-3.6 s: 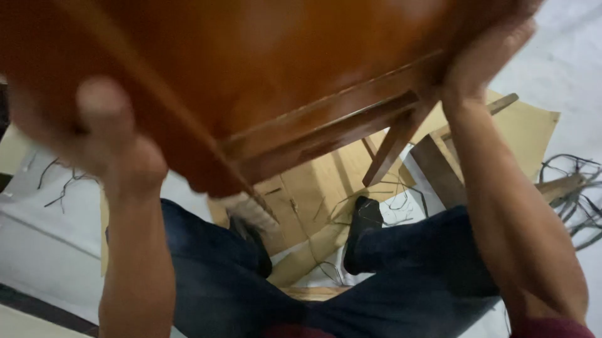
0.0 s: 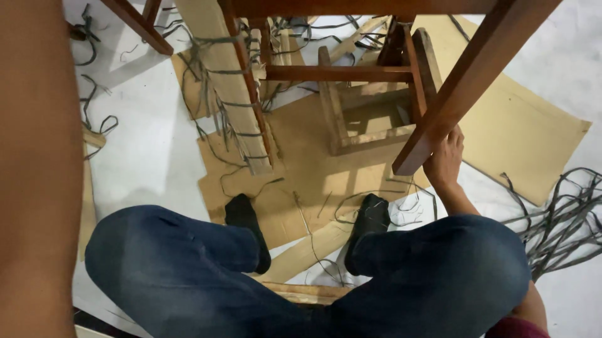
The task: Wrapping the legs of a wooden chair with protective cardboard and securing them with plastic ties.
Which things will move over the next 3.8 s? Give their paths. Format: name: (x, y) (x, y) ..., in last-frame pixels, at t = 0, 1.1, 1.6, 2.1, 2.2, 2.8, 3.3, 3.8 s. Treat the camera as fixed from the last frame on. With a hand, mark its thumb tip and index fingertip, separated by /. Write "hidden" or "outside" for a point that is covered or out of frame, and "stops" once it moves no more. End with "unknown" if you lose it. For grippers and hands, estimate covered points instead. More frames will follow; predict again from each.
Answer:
rough wooden box frame: (378, 99) (382, 79) stops
right hand: (425, 145)/(437, 118) (515, 79)/(512, 73) (488, 95)/(511, 63) (489, 114)/(498, 104) (493, 117)/(502, 106) (455, 165)/(458, 157) (506, 260)/(518, 258) (478, 322)/outside

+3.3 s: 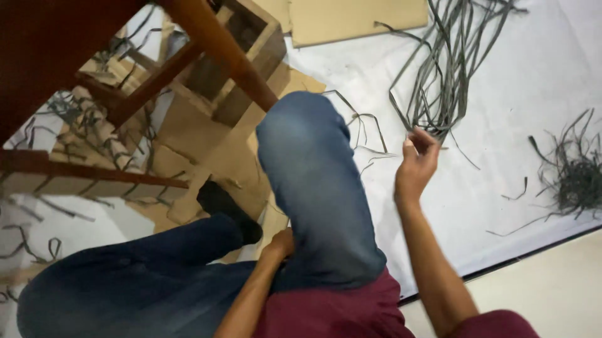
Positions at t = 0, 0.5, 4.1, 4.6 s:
left hand: (304, 240)/(302, 236) (319, 238)/(314, 233) outside outside
right hand: (411, 146)/(421, 136) (453, 195)/(477, 201) (59, 196)/(59, 166) (35, 154)/(22, 133)

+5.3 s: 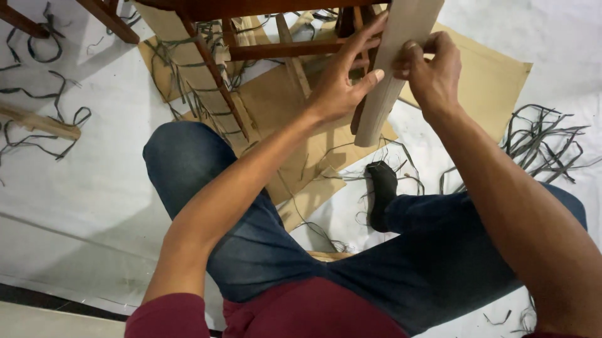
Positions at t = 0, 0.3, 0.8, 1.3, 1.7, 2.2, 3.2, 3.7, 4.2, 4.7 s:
folded cardboard strip: (393, 66) (389, 69) (389, 78) (393, 70) (385, 76) (384, 71) (376, 84) stops
left hand: (382, 76)/(379, 19) (384, 81)/(389, 29) (388, 81)/(395, 28) (404, 48)/(387, 26) (404, 51)/(394, 33) (400, 44)/(380, 32) (390, 51)/(377, 40) (387, 50)/(377, 38) (390, 49)/(373, 35) (402, 54)/(360, 20)
right hand: (411, 42)/(416, 46) (412, 37)/(427, 36) (390, 52)/(421, 40) (392, 56)/(420, 48) (391, 68)/(416, 58) (386, 60)/(392, 65) (382, 68)/(390, 61) (379, 68)/(392, 62) (379, 69)/(395, 64) (386, 67)/(393, 62)

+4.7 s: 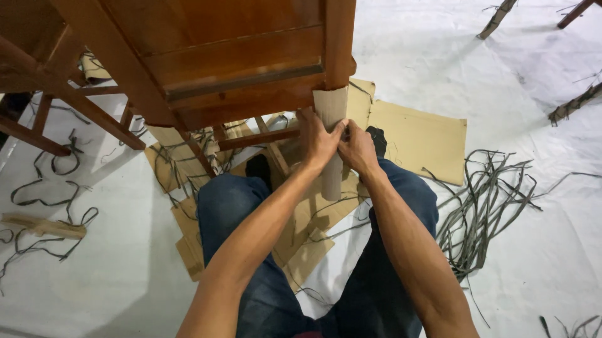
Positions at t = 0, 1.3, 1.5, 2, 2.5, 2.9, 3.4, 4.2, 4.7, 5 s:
brown varnished wooden chair: (245, 86) (245, 86) (245, 86) (206, 105) (209, 105) (230, 106) stops
folded cardboard strip: (332, 146) (315, 154) (317, 152) (320, 131) (323, 141) (322, 166) stops
dark plastic tie: (343, 231) (331, 232) (334, 234) (358, 107) (328, 126) (327, 139) (324, 145) (321, 140) stops
left hand: (346, 122)/(310, 104) (328, 121)/(314, 112) (330, 119)/(314, 108) (332, 114)/(307, 103) (333, 126)/(308, 110) (340, 142)/(324, 125) (338, 143)/(309, 125) (330, 131)/(319, 128) stops
right hand: (336, 133)/(342, 129) (319, 245)/(316, 234) (327, 239)/(327, 232) (368, 104)/(366, 109) (334, 117)/(325, 112) (331, 128)/(328, 122) (328, 132)/(353, 137) (331, 128)/(339, 131) (332, 130)/(339, 133) (329, 134)/(333, 136)

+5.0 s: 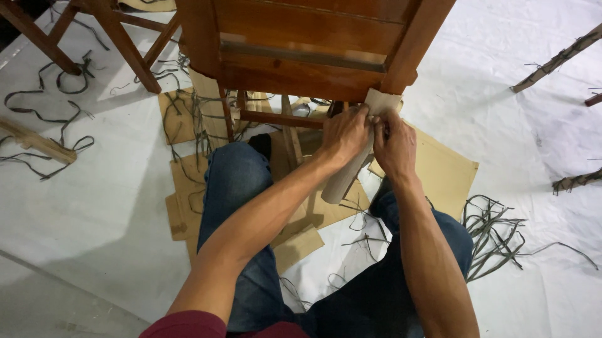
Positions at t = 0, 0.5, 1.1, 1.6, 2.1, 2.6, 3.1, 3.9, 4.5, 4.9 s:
dark plastic tie: (372, 119) (372, 120) (373, 117) (374, 115) (373, 117) (377, 128) (382, 127) (386, 117) (389, 114) (389, 113)
left hand: (372, 118)/(365, 114) (372, 117)/(365, 118) (371, 113)/(373, 122) (370, 113)/(372, 123) (367, 115)/(364, 119) (386, 145)/(377, 150) (403, 146)/(398, 148) (368, 116)/(366, 114) (372, 112)/(368, 110) (371, 127)/(373, 125)
right hand: (378, 119)/(380, 122) (375, 121)/(380, 124) (370, 128)/(373, 124) (382, 121)/(381, 114) (379, 120)/(380, 117) (377, 129)/(375, 115) (370, 126)/(368, 119) (375, 115)/(370, 117) (379, 111)/(377, 111) (384, 110)/(378, 115)

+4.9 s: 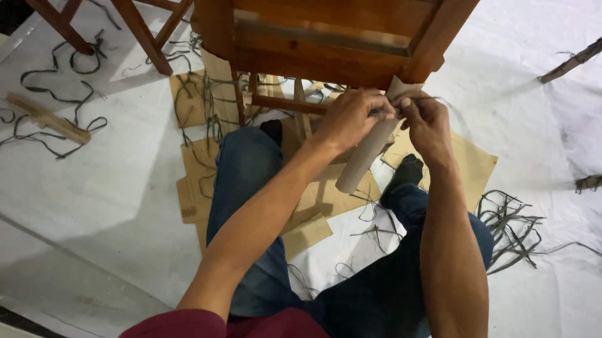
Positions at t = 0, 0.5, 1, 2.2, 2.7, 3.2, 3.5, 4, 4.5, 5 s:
dark plastic tie: (409, 101) (421, 94) (397, 104) (405, 106) (411, 106) (411, 104) (410, 102) (411, 93) (409, 90) (397, 102)
left hand: (389, 116)/(391, 113) (385, 97)/(389, 96) (391, 104)/(382, 100) (363, 91)/(370, 96) (365, 93)/(370, 99) (385, 103)/(385, 103) (381, 104)/(378, 104) (393, 103)/(383, 103) (399, 92)/(407, 82) (389, 104)/(394, 94)
right hand: (403, 98)/(397, 103) (401, 102)/(397, 106) (396, 105)/(401, 103) (409, 107)/(410, 113) (417, 106)/(417, 111) (418, 100)/(420, 107) (417, 99)/(419, 106) (408, 96)/(410, 101) (405, 102)/(402, 99) (400, 105)/(402, 100)

